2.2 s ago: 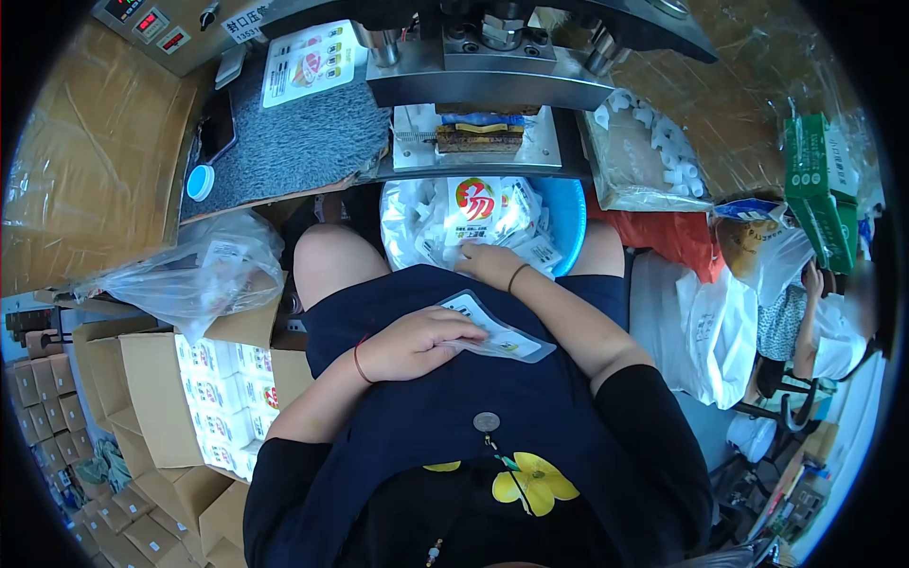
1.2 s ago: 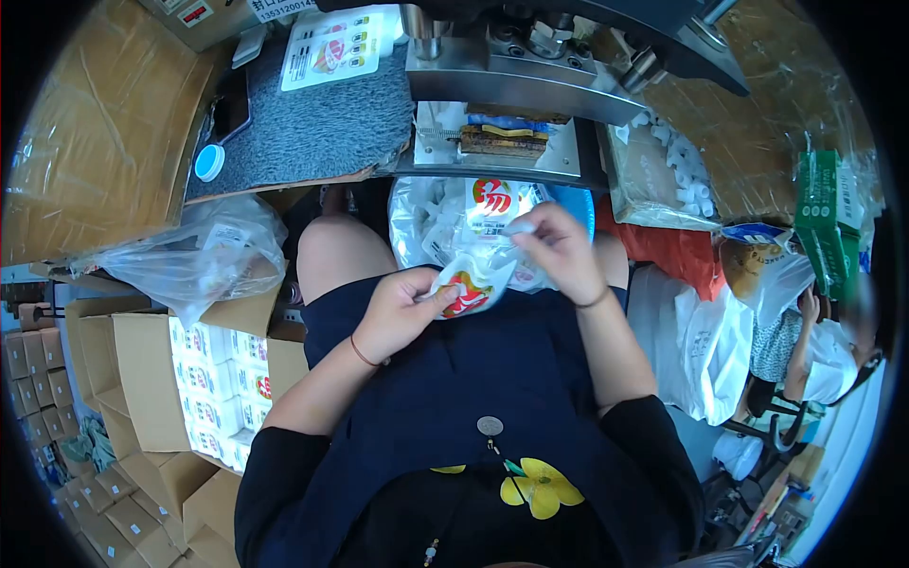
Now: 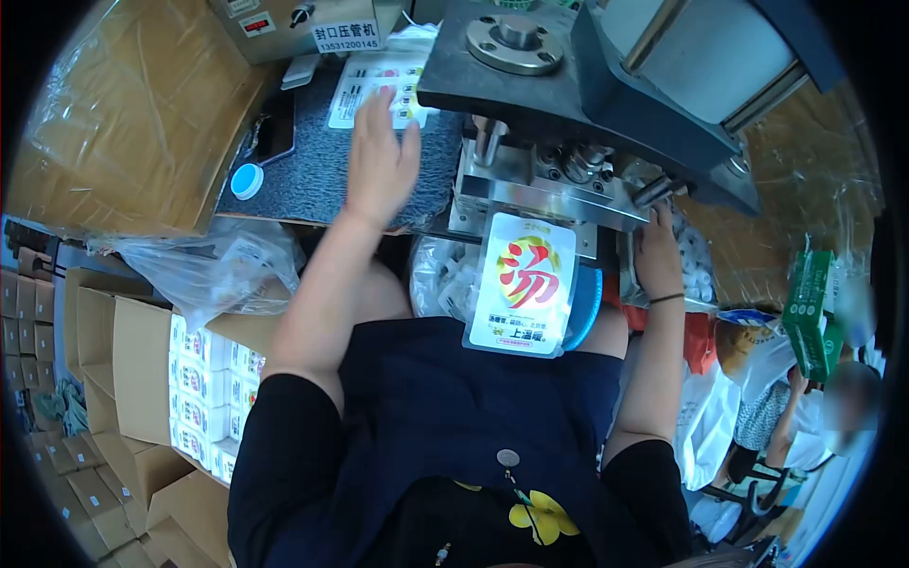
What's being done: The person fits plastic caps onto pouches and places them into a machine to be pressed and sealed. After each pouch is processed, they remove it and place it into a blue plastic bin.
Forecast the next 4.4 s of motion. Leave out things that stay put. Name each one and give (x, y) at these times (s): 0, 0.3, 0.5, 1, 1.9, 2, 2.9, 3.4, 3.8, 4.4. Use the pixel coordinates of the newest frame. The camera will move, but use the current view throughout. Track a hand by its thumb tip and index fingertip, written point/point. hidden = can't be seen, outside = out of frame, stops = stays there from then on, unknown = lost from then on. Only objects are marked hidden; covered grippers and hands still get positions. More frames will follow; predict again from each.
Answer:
white printed pouch: (381, 94) (396, 170) (429, 226) (533, 347) (528, 279) (536, 280) (557, 318) stops
white plastic spout cap: hidden hidden (672, 227) (575, 288) hidden hidden hidden hidden (604, 323) (604, 323)
left hand: (413, 129)/(394, 95) (421, 220)/(419, 174) (399, 240)/(409, 234) (539, 349)/(544, 346) (527, 276)/(539, 267) (515, 268)/(521, 255) (289, 279)/(283, 283) (400, 492)/(418, 473) (495, 402)/(498, 393) (485, 415)/(491, 406)
right hand: (641, 227)/(642, 206) (648, 229)/(653, 213) (672, 232)/(680, 221) (580, 289)/(582, 281) (647, 244)/(651, 228) (651, 246)/(656, 232) (665, 242)/(676, 229) (663, 248)/(673, 238) stops

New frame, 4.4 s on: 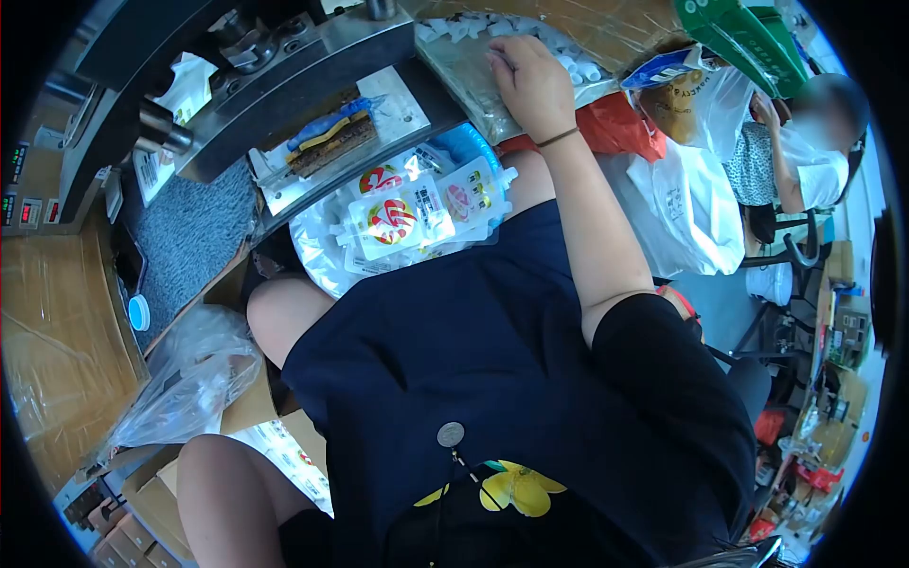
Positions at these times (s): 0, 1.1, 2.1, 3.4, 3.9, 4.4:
white printed pouch: hidden hidden (374, 254) (364, 215) (341, 230) hidden
white printed pouch: hidden hidden (148, 277) (247, 292) (372, 292) (290, 250)
white plastic spout cap: hidden hidden (335, 181) (300, 150) hidden hidden
white plastic spout cap: hidden hidden hidden hidden (406, 163) (309, 141)
left hand: (447, 346)/(450, 333) (185, 135)/(169, 111) (364, 262)/(372, 256) (288, 266)/(289, 259) (412, 259)/(428, 244) (338, 208)/(349, 181)
right hand: (493, 57)/(497, 47) (506, 50)/(502, 33) (343, 178)/(339, 167) (382, 210)/(376, 203) (407, 156)/(389, 147) (496, 70)/(491, 58)

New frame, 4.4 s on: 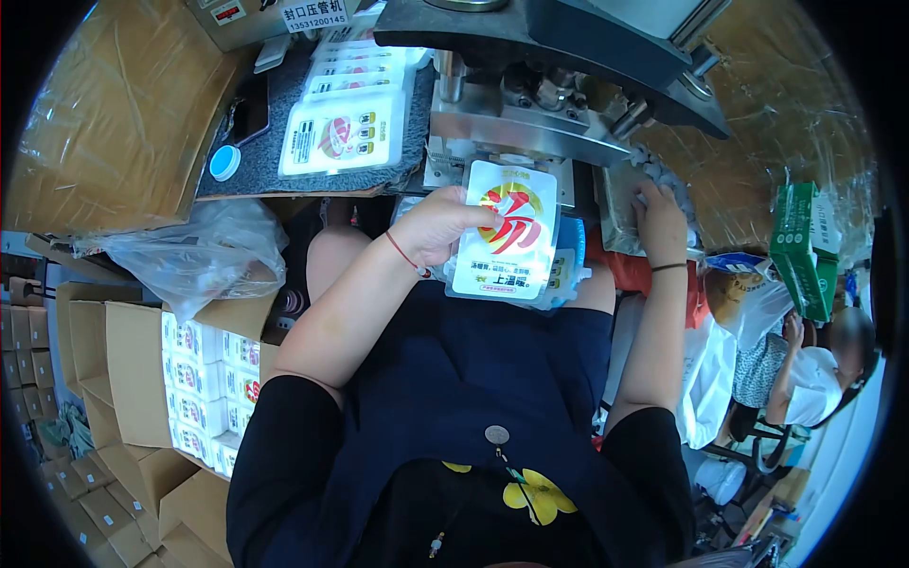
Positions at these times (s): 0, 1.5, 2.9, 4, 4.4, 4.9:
white printed pouch: (339, 136) (510, 242) hidden hidden hidden hidden
white printed pouch: hidden (343, 134) (526, 307) (505, 235) hidden hidden
white printed pouch: hidden hidden (347, 136) (403, 199) (526, 285) (536, 299)
white plastic spout cap: hidden hidden hidden (607, 222) (564, 222) (570, 235)
left hand: (502, 222)/(512, 208) (503, 243)/(513, 230) (516, 289)/(525, 300) (388, 214)/(390, 208) (505, 276)/(508, 282) (527, 311)/(539, 299)
right hand: (637, 201)/(639, 190) (641, 203)/(644, 192) (561, 238)/(565, 239) (617, 222)/(619, 209) (570, 219)/(571, 212) (612, 215)/(610, 201)

